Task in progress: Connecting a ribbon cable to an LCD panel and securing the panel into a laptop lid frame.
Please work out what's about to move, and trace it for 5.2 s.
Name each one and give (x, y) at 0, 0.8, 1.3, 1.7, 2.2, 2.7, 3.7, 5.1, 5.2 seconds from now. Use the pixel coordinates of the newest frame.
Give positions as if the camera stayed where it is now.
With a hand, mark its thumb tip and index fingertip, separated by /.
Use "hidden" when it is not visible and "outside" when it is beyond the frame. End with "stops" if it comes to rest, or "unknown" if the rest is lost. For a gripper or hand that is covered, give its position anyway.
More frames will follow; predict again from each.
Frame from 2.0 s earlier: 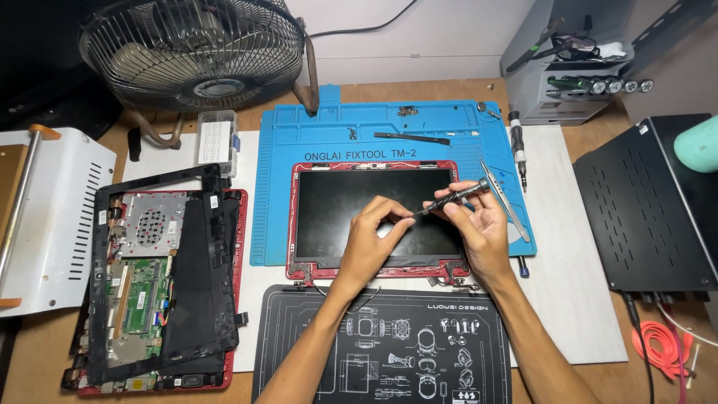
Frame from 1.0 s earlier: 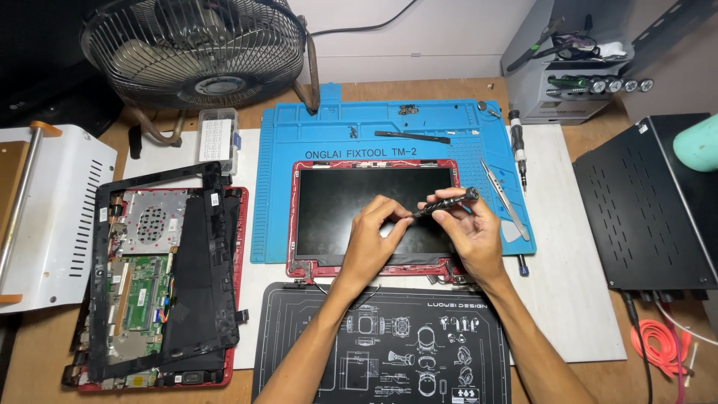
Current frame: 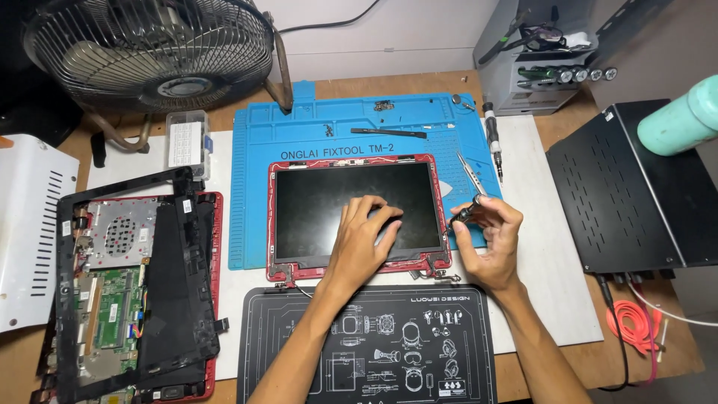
black precision screwdriver: (466, 214) (465, 220) (466, 224) (469, 228) (466, 226) (466, 221) (486, 200) (371, 146) (352, 154)
red laptop lid with LCD panel: (357, 215) (357, 215) (357, 215) (357, 215) (357, 215) (357, 215) (375, 216) (384, 216) (386, 218)
left hand: (398, 224)/(401, 217) (398, 225)/(400, 219) (398, 225)/(400, 219) (398, 225)/(400, 219) (398, 226)/(399, 220) (378, 215)/(379, 211) (309, 203)/(294, 194) (306, 193)/(303, 186) (304, 193)/(300, 182)
right hand: (457, 224)/(482, 198) (454, 227)/(481, 211) (466, 219)/(481, 221) (461, 223)/(485, 221) (465, 221)/(486, 221) (468, 217)/(480, 216) (472, 205)/(485, 193) (367, 151)/(377, 135) (349, 156)/(356, 143)

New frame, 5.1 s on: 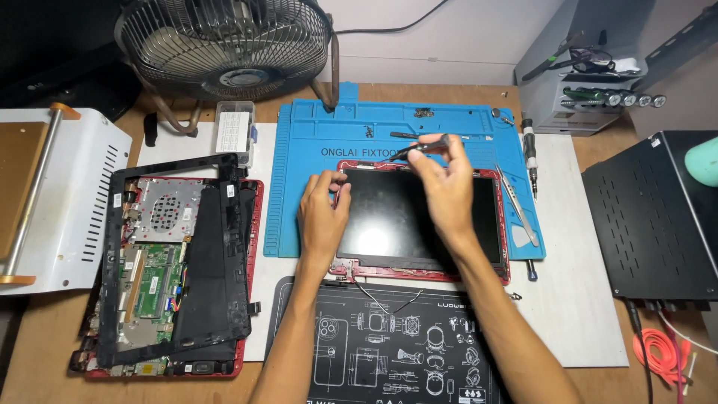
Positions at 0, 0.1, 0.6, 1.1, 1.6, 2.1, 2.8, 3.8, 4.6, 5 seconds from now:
black precision screwdriver: (417, 148) (397, 155) (372, 167) (377, 166) (376, 165) (376, 167) (375, 154) (341, 158) stops
left hand: (346, 188)/(344, 181) (344, 188)/(342, 178) (345, 191)/(340, 178) (345, 188)/(343, 184) (345, 186)/(345, 185) (342, 185)/(344, 184) (329, 186)/(338, 171) (329, 189)/(333, 163) stops
right hand: (414, 153)/(424, 139) (394, 157)/(401, 144) (381, 161)/(384, 151) (382, 163)/(384, 153) (383, 163)/(384, 152) (378, 163)/(383, 155) (374, 160)/(400, 136) (345, 164)/(349, 140) stops

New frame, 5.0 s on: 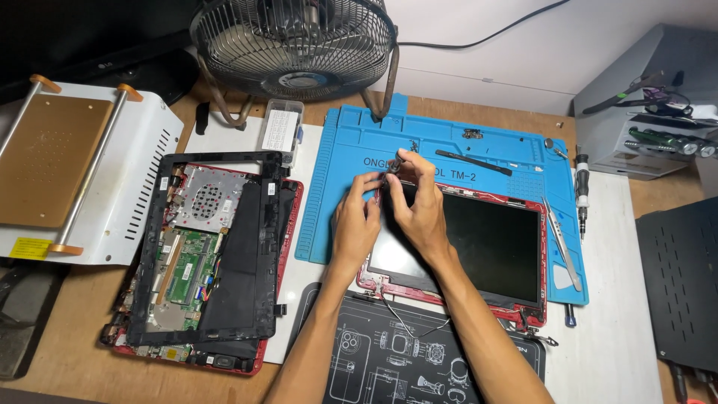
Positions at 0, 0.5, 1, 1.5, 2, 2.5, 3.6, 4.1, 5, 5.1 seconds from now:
black precision screwdriver: (392, 168) (394, 169) (395, 169) (394, 167) (393, 169) (392, 168) (358, 185) (357, 185) (367, 193) (367, 193)
left hand: (372, 200)/(378, 175) (371, 201)/(380, 176) (372, 200)/(380, 174) (371, 200)/(379, 174) (372, 200)/(379, 174) (372, 201)/(379, 175) (340, 184)/(355, 176) (350, 187)/(359, 175) (350, 200)/(359, 185) (351, 200)/(360, 185)
right hand: (392, 176)/(403, 152) (387, 178)/(406, 153) (386, 179)/(406, 154) (387, 178)/(407, 150) (386, 179)/(405, 155) (386, 180)/(402, 154) (369, 201)/(353, 193) (368, 204)/(357, 190) (380, 206)/(369, 198) (385, 204)/(372, 193)

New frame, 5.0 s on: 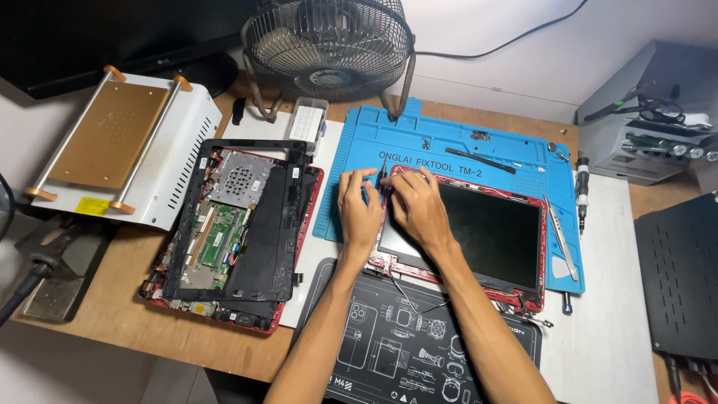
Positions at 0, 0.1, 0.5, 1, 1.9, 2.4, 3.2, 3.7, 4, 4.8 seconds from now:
black Acer screen bezel: (241, 218) (241, 218) (241, 218) (241, 221) (301, 189) (397, 142) (474, 206) (472, 219) (477, 215) (511, 191)
left hand: (367, 186)/(376, 173) (368, 186)/(377, 173) (362, 200)/(366, 185) (301, 251)/(287, 221) (353, 261)/(351, 229) (458, 285)/(424, 243) (376, 234)/(376, 217) (382, 244)/(379, 229) (382, 238)/(382, 220) (510, 304)/(533, 301)
right hand: (393, 194)/(384, 185) (398, 192)/(387, 181) (391, 198)/(378, 185) (338, 232)/(328, 224) (365, 221)/(366, 230) (455, 256)/(437, 230) (560, 255)/(568, 242) (559, 259)/(573, 242) (567, 257)/(576, 232) (595, 256)/(600, 235)

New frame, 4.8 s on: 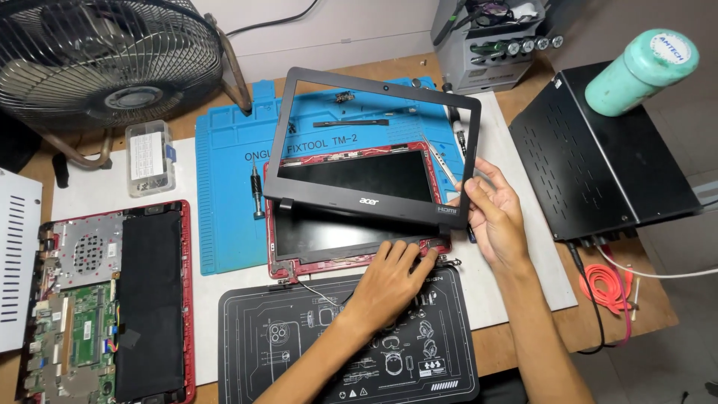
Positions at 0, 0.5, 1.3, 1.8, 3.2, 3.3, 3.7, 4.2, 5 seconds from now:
red laptop lid with LCD panel: (355, 209) (355, 209) (355, 209) (355, 209) (355, 209) (355, 209) (355, 209) (354, 202) (350, 194)
black Acer screen bezel: (376, 148) (378, 148) (381, 147) (365, 163) (355, 201) (354, 201) (352, 204) (352, 201) (347, 193)
left hand: (413, 260)/(431, 249) (416, 265)/(431, 253) (419, 266)/(429, 260) (417, 286)/(417, 274) (294, 288)/(293, 273) (294, 288)/(294, 273) (293, 285)/(293, 272) (287, 275)/(286, 267) (400, 254)/(400, 234)
right hand: (469, 184)/(472, 159) (469, 183)/(473, 158) (473, 181)/(475, 158) (460, 190)/(463, 166) (443, 206)/(443, 181) (441, 206)/(443, 183) (437, 223)/(439, 189) (442, 261)/(440, 247) (442, 232)/(444, 229)

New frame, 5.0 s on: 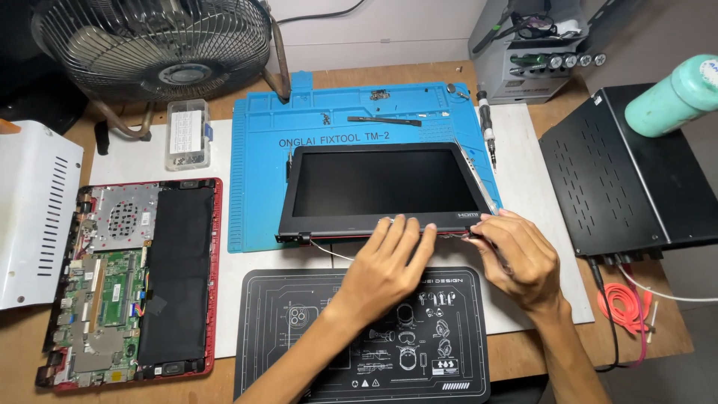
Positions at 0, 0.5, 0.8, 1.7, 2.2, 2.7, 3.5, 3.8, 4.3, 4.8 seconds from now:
left hand: (428, 250)/(431, 231) (440, 231)/(440, 226) (443, 231)/(440, 226) (381, 235)/(387, 231) (300, 315)/(302, 333) (311, 256)/(312, 250) (314, 253)/(315, 245) (315, 255)/(309, 241) (292, 246)/(295, 241) (297, 211)/(307, 208)
right hand: (472, 233)/(473, 231) (474, 227)/(488, 215) (480, 221)/(476, 226) (478, 227)/(472, 232) (499, 237)/(484, 226) (498, 233)/(484, 221) (338, 255)/(331, 246) (343, 256)/(333, 248) (343, 257)/(335, 252) (341, 262)/(337, 257)

